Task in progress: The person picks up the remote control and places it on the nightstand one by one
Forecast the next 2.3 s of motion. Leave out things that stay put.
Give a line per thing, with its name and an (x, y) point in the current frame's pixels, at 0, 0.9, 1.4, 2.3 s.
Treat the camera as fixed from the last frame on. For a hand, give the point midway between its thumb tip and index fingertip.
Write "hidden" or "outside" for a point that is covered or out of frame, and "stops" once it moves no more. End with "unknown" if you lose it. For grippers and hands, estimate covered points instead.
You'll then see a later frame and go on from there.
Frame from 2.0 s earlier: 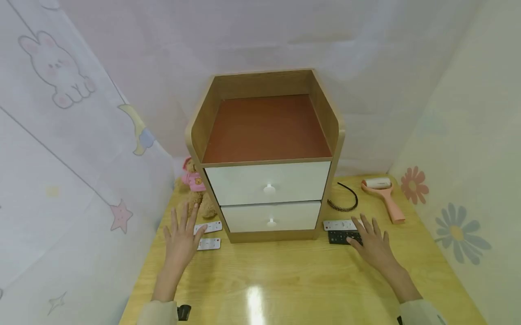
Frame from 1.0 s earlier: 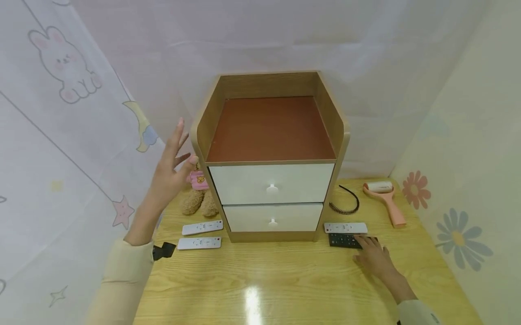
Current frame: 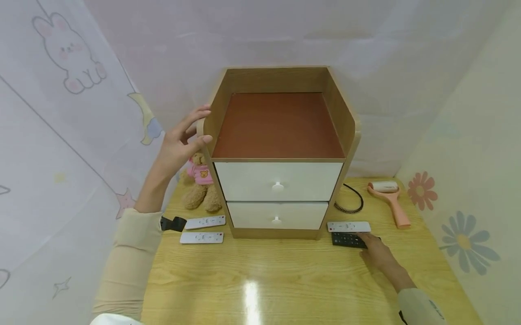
right hand: (352, 244) (354, 245) (359, 252) (362, 240)

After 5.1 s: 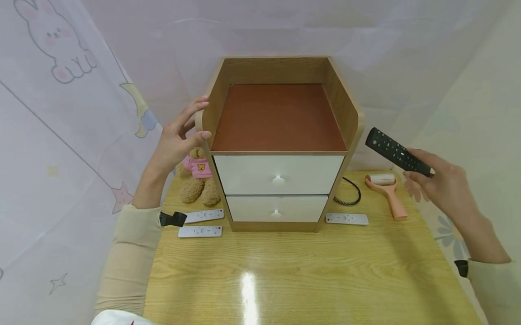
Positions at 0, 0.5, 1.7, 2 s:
black remote control: (398, 153) (394, 141) (394, 92) (379, 81)
right hand: (403, 164) (396, 150) (401, 100) (386, 89)

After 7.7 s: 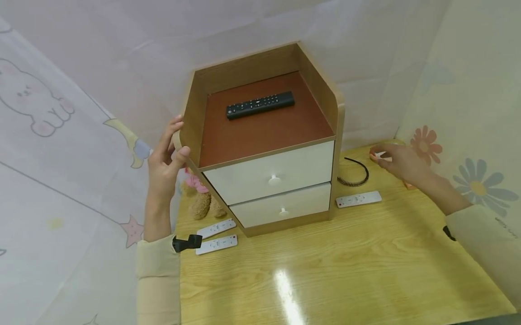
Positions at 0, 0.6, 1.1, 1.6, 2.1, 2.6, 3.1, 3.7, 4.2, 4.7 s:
right hand: (368, 156) (362, 195) (363, 203) (363, 206) (360, 201) (359, 201) (358, 200) (360, 203) (364, 206) (365, 204)

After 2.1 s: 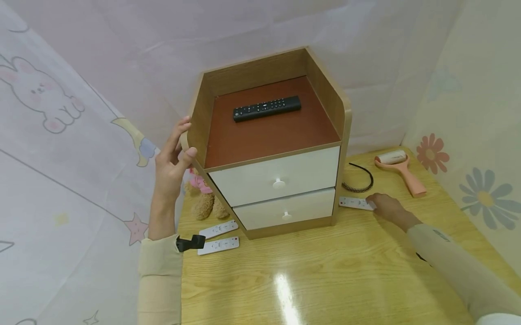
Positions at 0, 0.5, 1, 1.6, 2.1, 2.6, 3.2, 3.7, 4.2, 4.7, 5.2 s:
white remote control: (359, 204) (358, 203) (358, 204) (359, 207) (363, 209) (364, 205) (365, 206) (368, 206) (369, 204) (370, 198) (374, 192)
right hand: (364, 206) (363, 206) (361, 205) (364, 209) (368, 212) (369, 210) (370, 211) (371, 212) (372, 209) (375, 203) (378, 199)

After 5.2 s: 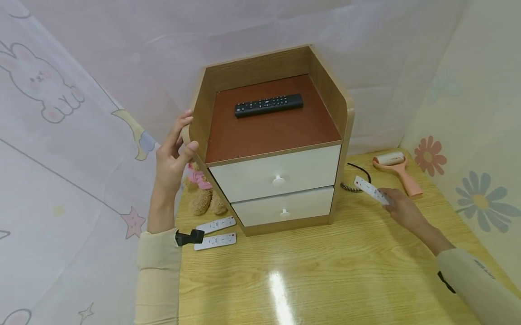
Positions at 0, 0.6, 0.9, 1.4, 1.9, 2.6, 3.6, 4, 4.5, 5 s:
white remote control: (373, 191) (374, 189) (375, 189) (376, 187) (379, 185) (389, 176) (394, 168) stops
right hand: (376, 199) (376, 196) (377, 196) (379, 195) (381, 193) (390, 184) (395, 177) stops

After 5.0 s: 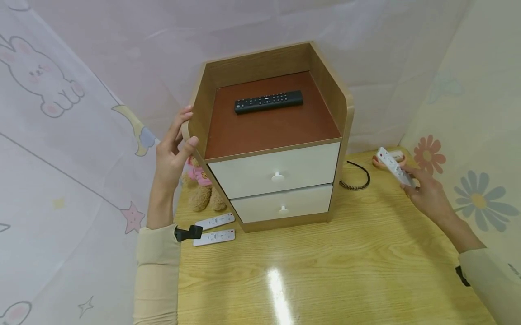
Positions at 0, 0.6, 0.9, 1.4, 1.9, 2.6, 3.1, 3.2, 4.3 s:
white remote control: (396, 169) (398, 171) (400, 169) (401, 169) (403, 170) (404, 170) (408, 166) (408, 165) (422, 139)
right hand: (397, 176) (399, 180) (400, 177) (402, 177) (403, 178) (403, 178) (407, 175) (408, 173) (424, 152)

